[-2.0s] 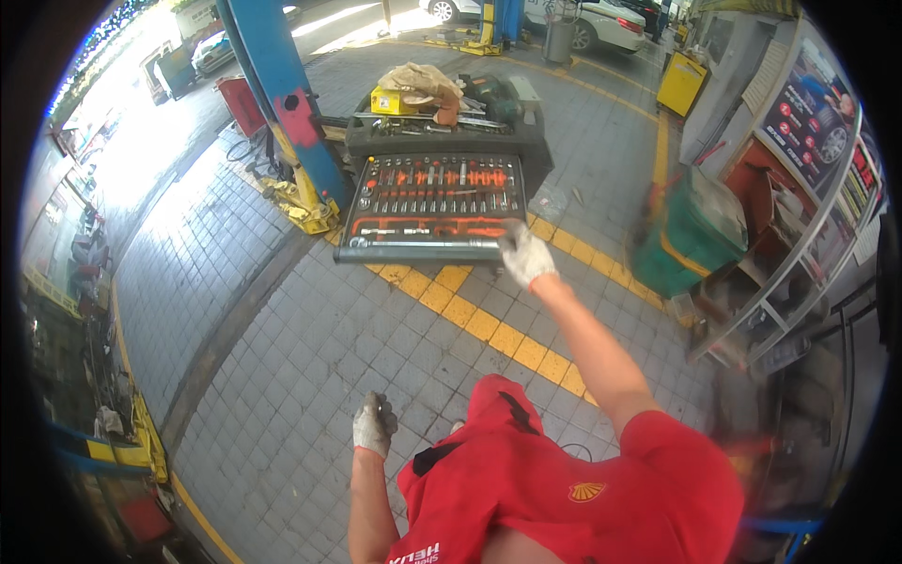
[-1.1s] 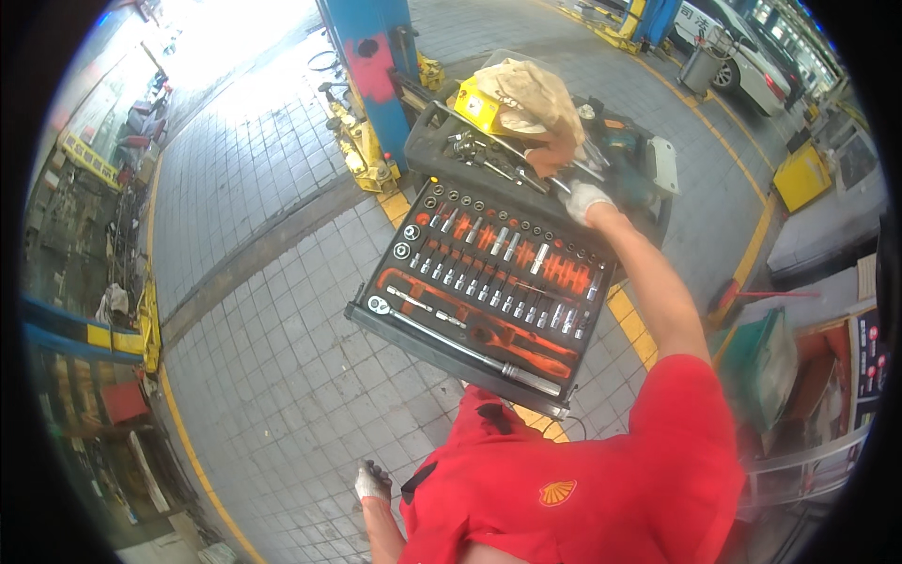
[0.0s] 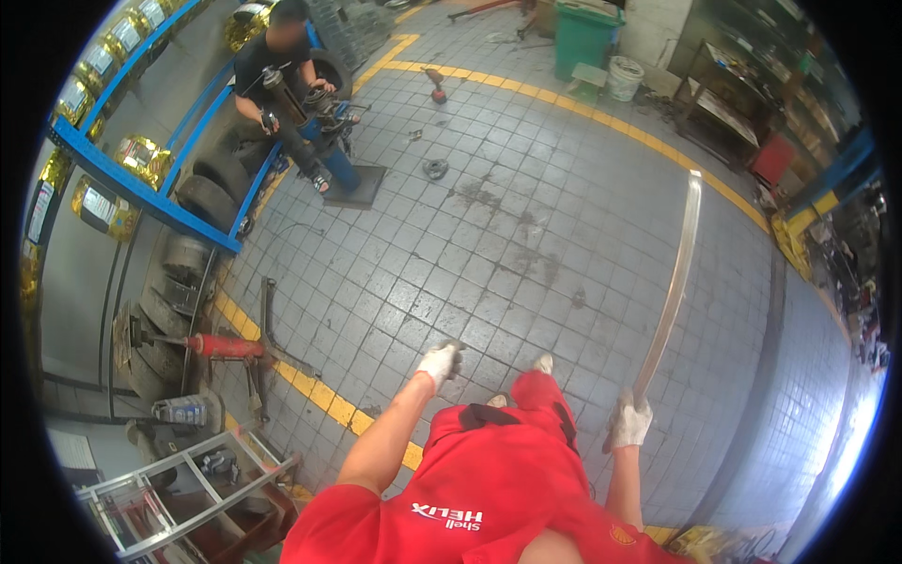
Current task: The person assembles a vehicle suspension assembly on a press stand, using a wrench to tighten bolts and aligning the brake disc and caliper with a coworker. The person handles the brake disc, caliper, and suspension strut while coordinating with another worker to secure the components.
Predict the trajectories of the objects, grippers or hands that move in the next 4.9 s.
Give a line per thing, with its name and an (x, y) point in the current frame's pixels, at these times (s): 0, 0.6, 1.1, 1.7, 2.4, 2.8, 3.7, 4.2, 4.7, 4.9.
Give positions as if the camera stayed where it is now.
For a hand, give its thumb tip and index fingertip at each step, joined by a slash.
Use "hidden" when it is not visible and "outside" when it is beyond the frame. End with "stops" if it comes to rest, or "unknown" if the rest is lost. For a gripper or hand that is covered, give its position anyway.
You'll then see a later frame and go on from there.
long steel pry bar: (674, 303) (460, 137) (366, 112) (319, 74) (342, 97) (348, 95) (357, 76) (346, 70) (355, 58) (366, 50)
left hand: (459, 345)/(465, 348) (397, 274)/(405, 277) (338, 265)/(344, 266) (300, 174)/(305, 174) (325, 120)/(328, 129) (345, 114)/(342, 124) (348, 94)/(350, 102) (336, 92)/(344, 99) (343, 89)/(348, 93) (355, 77)/(362, 81)
right hand: (625, 387)/(624, 402) (502, 201)/(511, 211) (391, 146)/(404, 154) (328, 104)/(336, 106) (358, 107)/(368, 116) (371, 108)/(382, 117) (404, 65)/(415, 69) (388, 51)/(397, 53) (394, 45)/(398, 48) (402, 39)/(405, 45)

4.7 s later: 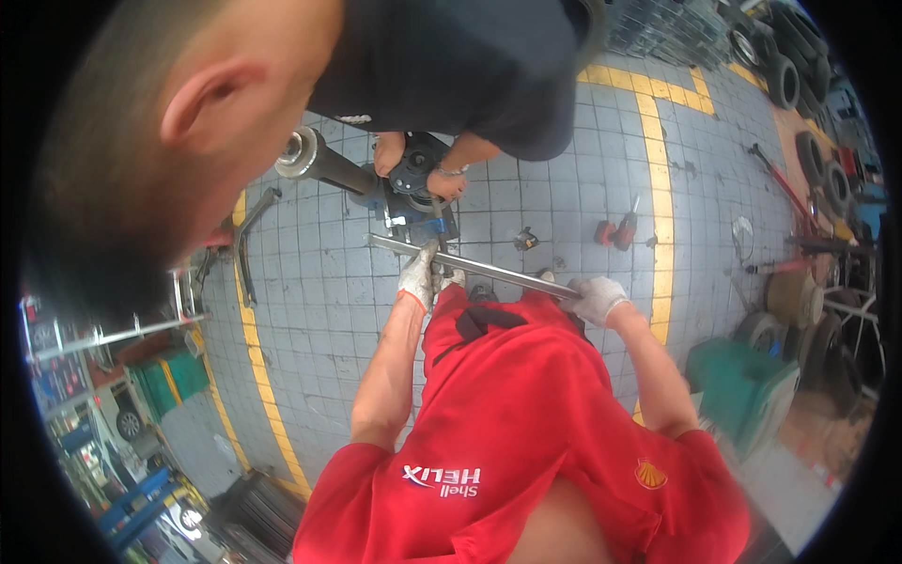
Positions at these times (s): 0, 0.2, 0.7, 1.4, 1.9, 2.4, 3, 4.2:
long steel pry bar: (479, 268) (508, 276) (517, 258) (534, 263) (560, 267) (576, 270) (586, 277) (584, 296)
left hand: (434, 240)/(433, 256) (466, 252)/(467, 267) (478, 252)/(486, 267) (442, 269)/(439, 258) (431, 235)/(427, 213) (440, 221)/(430, 195) (410, 172)/(404, 163) (394, 177)/(409, 162)
right hand: (563, 306)/(574, 294) (588, 310)/(590, 297) (579, 282)/(583, 268) (588, 286)/(596, 271) (598, 293)/(603, 288) (598, 301)/(603, 300) (602, 312)/(607, 316) (598, 330)/(604, 337)

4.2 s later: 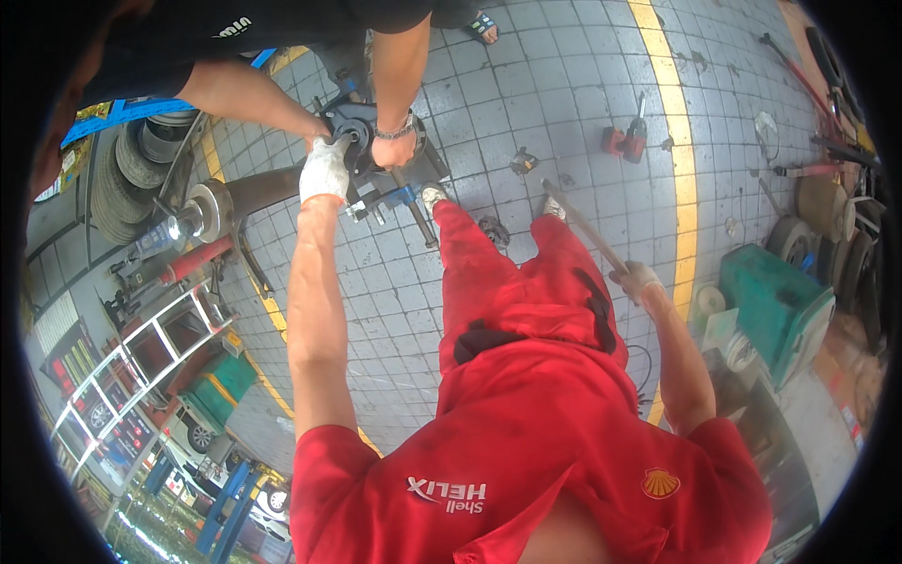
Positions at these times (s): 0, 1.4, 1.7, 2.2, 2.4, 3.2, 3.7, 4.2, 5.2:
long steel pry bar: (592, 234) (584, 235) (583, 233) (590, 236) (587, 247) (399, 327) (421, 290) (414, 269) (400, 241)
chrome deep socket: (641, 104) (641, 104) (641, 104) (641, 104) (641, 104) (641, 104) (644, 109) (667, 108) (466, 184)
left hand: (334, 160)/(348, 136) (342, 148)/(334, 136) (350, 140)/(345, 133) (366, 181)/(361, 175) (456, 243)/(456, 246) (385, 314)/(384, 313) (417, 296)/(416, 302) (420, 280)/(414, 286) (374, 264)/(359, 263)
right hand: (612, 275)/(620, 279) (601, 272)/(609, 278) (598, 271)/(606, 276) (607, 266)/(614, 263) (597, 264)/(603, 255) (560, 162)/(558, 161) (640, 98)/(652, 106) (665, 89)/(663, 98) (480, 188)/(470, 168)

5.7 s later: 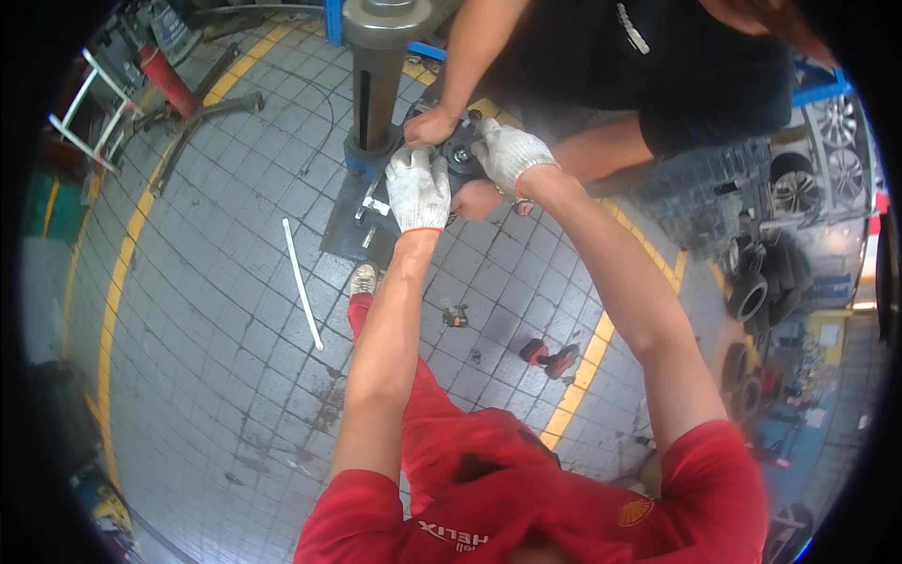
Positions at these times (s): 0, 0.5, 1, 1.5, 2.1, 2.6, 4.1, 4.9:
chrome deep socket: (479, 130) (473, 159) (478, 164) (477, 156) (480, 169) (489, 161) (485, 159) (477, 158)
left hand: (442, 162)/(429, 151) (443, 176)/(381, 158) (448, 181)/(395, 179) (445, 174)/(392, 176) (448, 178)/(409, 180) (447, 174)/(417, 178) (445, 175)/(413, 183) (446, 174)/(409, 183)
right hand: (473, 146)/(481, 134) (481, 165)/(486, 158) (480, 168)/(488, 157) (479, 159)/(487, 151) (476, 167)/(489, 157) (480, 162)/(493, 154) (490, 155)/(505, 150) (465, 157)/(491, 157)

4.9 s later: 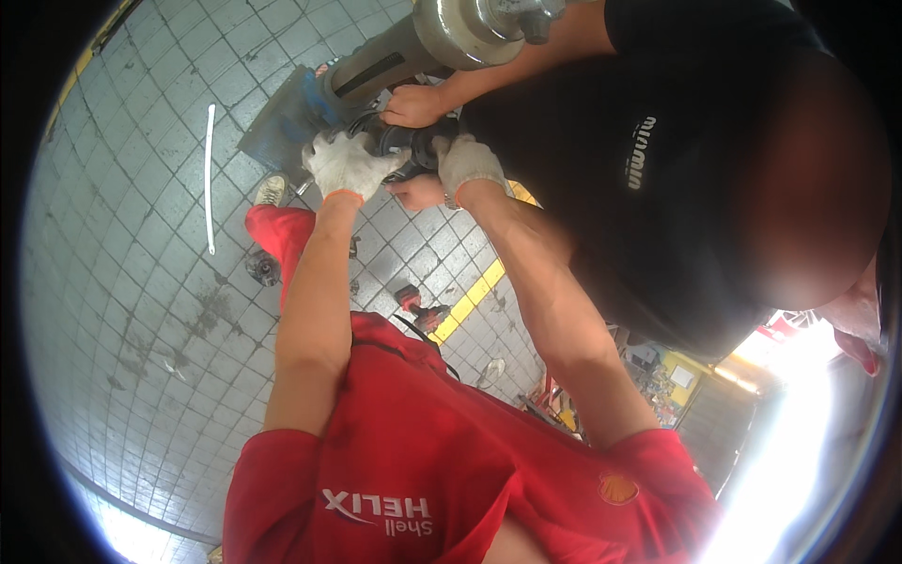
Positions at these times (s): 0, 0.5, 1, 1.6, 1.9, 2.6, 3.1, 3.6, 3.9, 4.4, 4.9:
chrome deep socket: (441, 145) (442, 148) (445, 149) (442, 146) (434, 143) (437, 144) (437, 145) (451, 208) (421, 264) (408, 312) (394, 301)
left hand: (406, 154)/(363, 140) (408, 154)/(366, 144) (410, 156)/(367, 149) (408, 157)/(364, 156) (408, 156)/(363, 155) (407, 154)/(364, 154) (407, 153)/(364, 154) (403, 152)/(358, 148) (394, 147)/(349, 136) (379, 137)/(334, 123) (378, 136)/(333, 116)
right hand: (432, 144)/(453, 148) (440, 152)/(462, 138) (440, 147)/(456, 150) (443, 151)/(452, 145) (436, 150)/(446, 130) (434, 149)/(441, 138) (432, 149)/(437, 143) (432, 206)/(436, 200) (405, 267)/(402, 262) (398, 318)/(385, 303) (389, 307)/(377, 294)

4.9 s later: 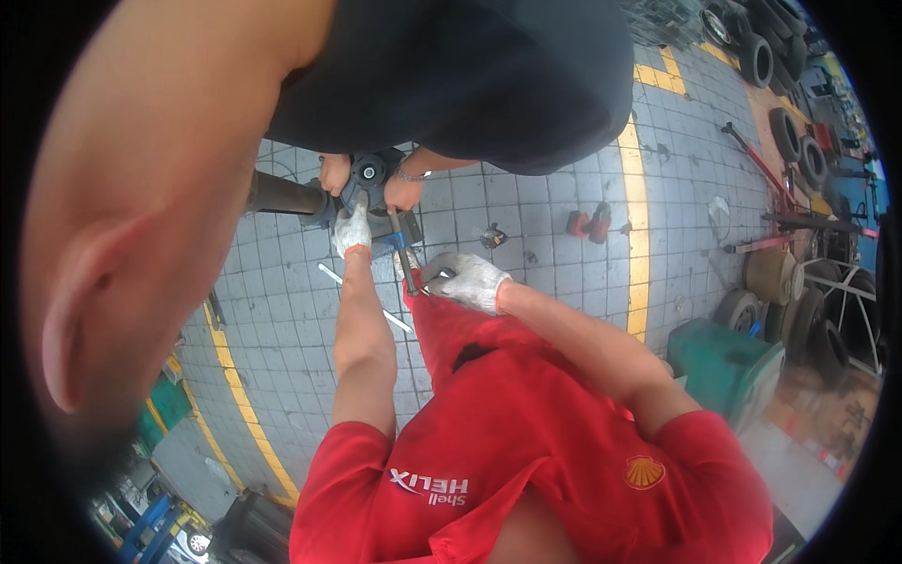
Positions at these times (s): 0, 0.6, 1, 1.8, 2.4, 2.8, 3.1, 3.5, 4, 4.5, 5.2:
chrome deep socket: (438, 279) (429, 268) (403, 248) (415, 241) (432, 241) (482, 263) (537, 279) (589, 321) (555, 325) (523, 314) (496, 295)
left hand: (364, 193)/(344, 210) (365, 194)/(349, 206) (366, 193)/(347, 207) (371, 189)/(356, 203) (374, 191)/(360, 206) (369, 194)/(355, 209) (357, 197)/(331, 218) (340, 200)/(318, 201) (371, 143)/(354, 128) (368, 144)/(345, 131) (338, 179)/(365, 125)
right hand: (430, 288)/(426, 285) (422, 282)/(415, 276) (397, 263)/(394, 254) (407, 258)/(407, 240) (424, 252)/(425, 244) (476, 269)/(472, 265) (532, 279)/(528, 275) (588, 318)/(585, 315) (556, 323)/(552, 320) (526, 313)/(521, 311) (499, 291)/(494, 292)

